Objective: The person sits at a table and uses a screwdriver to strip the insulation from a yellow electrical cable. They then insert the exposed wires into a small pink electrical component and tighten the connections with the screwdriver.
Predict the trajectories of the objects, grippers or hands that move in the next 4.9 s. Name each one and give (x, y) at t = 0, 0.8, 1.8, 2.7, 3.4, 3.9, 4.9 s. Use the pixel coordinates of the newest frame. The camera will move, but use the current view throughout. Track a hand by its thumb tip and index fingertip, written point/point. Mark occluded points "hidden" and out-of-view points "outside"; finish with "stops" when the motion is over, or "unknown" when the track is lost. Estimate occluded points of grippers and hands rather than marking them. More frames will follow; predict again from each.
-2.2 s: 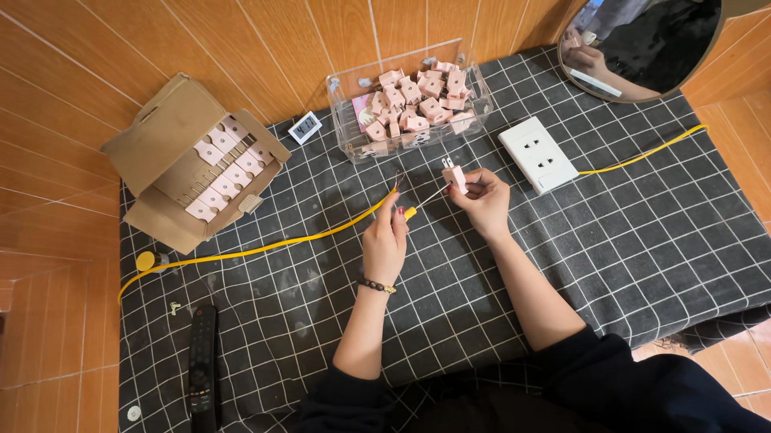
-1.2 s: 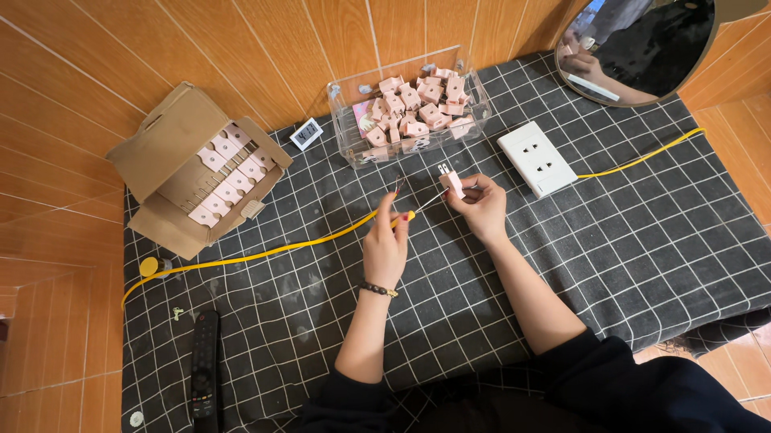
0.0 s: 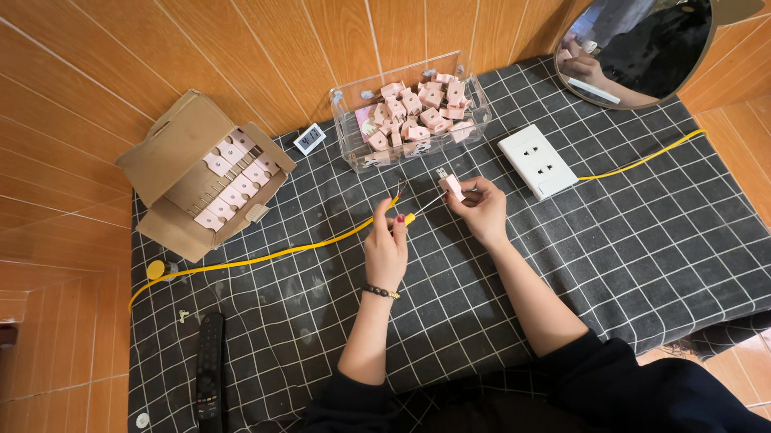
yellow-handled screwdriver: (413, 216) (419, 215) (418, 217) (427, 225) (432, 222) (403, 217) hidden
pink two-pin plug: (452, 186) (455, 186) (460, 185) (460, 187) (458, 188) (454, 188) (429, 205)
left hand: (399, 218)/(391, 202) (418, 222)/(418, 209) (413, 225)/(412, 215) (426, 234)/(425, 218) (431, 229)/(435, 216) (401, 225)/(400, 216) (420, 222)/(417, 200)
right hand: (446, 195)/(456, 188) (448, 193)/(457, 184) (452, 195)/(463, 184) (454, 200)/(465, 186) (455, 199)/(463, 187) (450, 194)/(460, 189) (431, 214)/(432, 203)

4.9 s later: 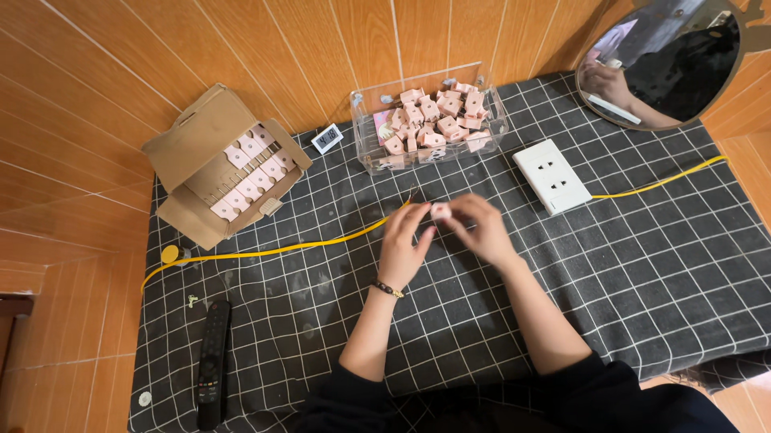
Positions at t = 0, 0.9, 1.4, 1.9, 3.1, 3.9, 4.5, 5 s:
yellow-handled screwdriver: hidden (405, 237) (405, 237) (405, 237) hidden (409, 231) (405, 222) (423, 226)
pink two-pin plug: (441, 210) (298, 183) (222, 169) stops
pink two-pin plug: (225, 209) hidden hidden hidden (443, 182) (463, 202) (467, 195) (470, 195)
left hand: (430, 227)/(429, 204) (228, 181)/(223, 174) (229, 188)/(210, 171) (247, 197)/(253, 190) (447, 197)/(441, 173) (409, 237)/(413, 221) (415, 230)/(403, 222) (420, 236)/(422, 221)
right hand: (443, 219)/(444, 209) (439, 225)/(434, 218) (440, 227)/(435, 223) (445, 224)/(439, 220) (460, 205)/(439, 206) (467, 201)/(462, 186) (479, 190)/(466, 182) (482, 191)/(465, 181)

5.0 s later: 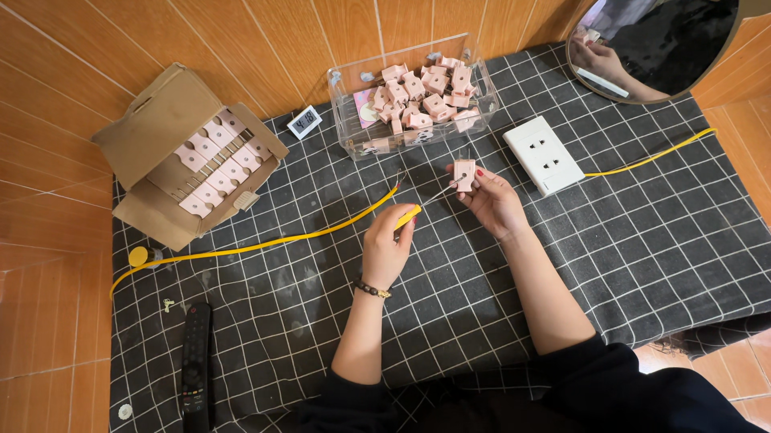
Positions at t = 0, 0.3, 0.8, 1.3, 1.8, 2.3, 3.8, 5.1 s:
left hand: (412, 221)/(414, 204) (411, 219)/(415, 207) (409, 216)/(419, 208) (400, 214)/(409, 204) (392, 209)/(404, 209) (392, 207)/(401, 211) (392, 206)/(403, 201) (390, 202)/(398, 207)
right hand: (476, 170)/(457, 160) (474, 172)/(456, 161) (468, 175)/(460, 166) (458, 183)/(460, 170) (453, 185)/(455, 171) (451, 186)/(454, 171) (454, 179)/(455, 166) (447, 183)/(451, 162)

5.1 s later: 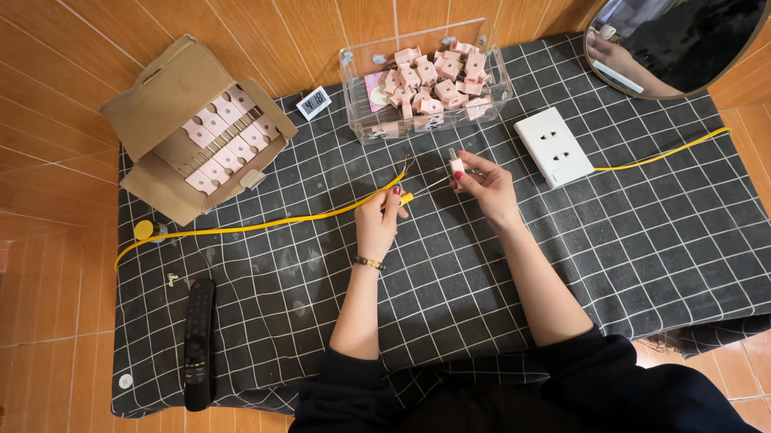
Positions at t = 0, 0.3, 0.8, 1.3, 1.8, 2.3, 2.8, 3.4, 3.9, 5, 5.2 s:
left hand: (397, 190)/(405, 195) (403, 195)/(406, 189) (416, 200)/(414, 192) (419, 205)/(418, 197) (415, 201)/(415, 196) (413, 198)/(408, 189) (403, 197)/(410, 188) (414, 200)/(424, 195) (409, 200)/(420, 185) (404, 193)/(405, 189) (402, 194)/(402, 189)
right hand: (454, 173)/(460, 153) (457, 174)/(461, 154) (453, 179)/(467, 156) (454, 182)/(469, 157) (454, 177)/(470, 156) (472, 160)/(474, 149) (481, 160)/(466, 151) (477, 163)/(462, 153) (471, 163)/(470, 150) (449, 174)/(459, 154) (455, 170)/(470, 146)

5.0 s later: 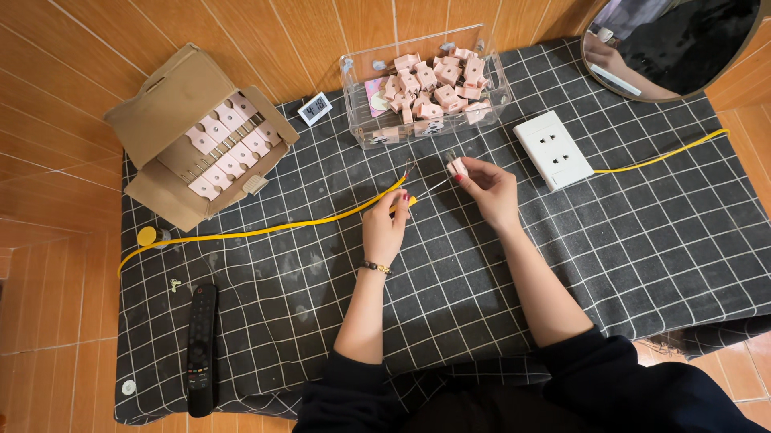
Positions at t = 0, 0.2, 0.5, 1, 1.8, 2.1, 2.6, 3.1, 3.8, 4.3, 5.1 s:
yellow-handled screwdriver: (413, 201) (412, 201) (409, 200) (410, 199) (410, 197) (407, 196) (402, 194) (398, 195) (407, 201) (411, 200) (413, 205)
pink two-pin plug: (457, 168) (466, 164) (481, 162) (500, 166) (500, 164) (518, 156) stops
pink plug casing half: hidden (455, 176) (457, 180) (457, 180) (476, 163) (494, 159) stops
metal plug pin: hidden hidden (456, 150) (456, 150) (456, 150) (456, 150) (456, 157) (456, 165) (455, 182) (459, 184) (460, 186)
left hand: (406, 197)/(407, 192) (403, 197)/(403, 193) (400, 197)/(401, 194) (402, 197)/(403, 195) (402, 195)/(403, 194) (398, 193)/(400, 192) (393, 189)/(397, 192) (388, 192)/(394, 192) (410, 202)/(407, 196) (411, 205)/(408, 197) (403, 201)/(410, 202)
right hand: (451, 177)/(460, 157) (456, 173)/(471, 149) (487, 164)/(486, 149) (506, 161)/(514, 143) (480, 171)/(492, 175) (496, 171)/(511, 162) (451, 151)/(463, 147) (455, 165)/(451, 162) (462, 176)/(459, 172) (465, 178)/(461, 175) (459, 180)/(460, 177)

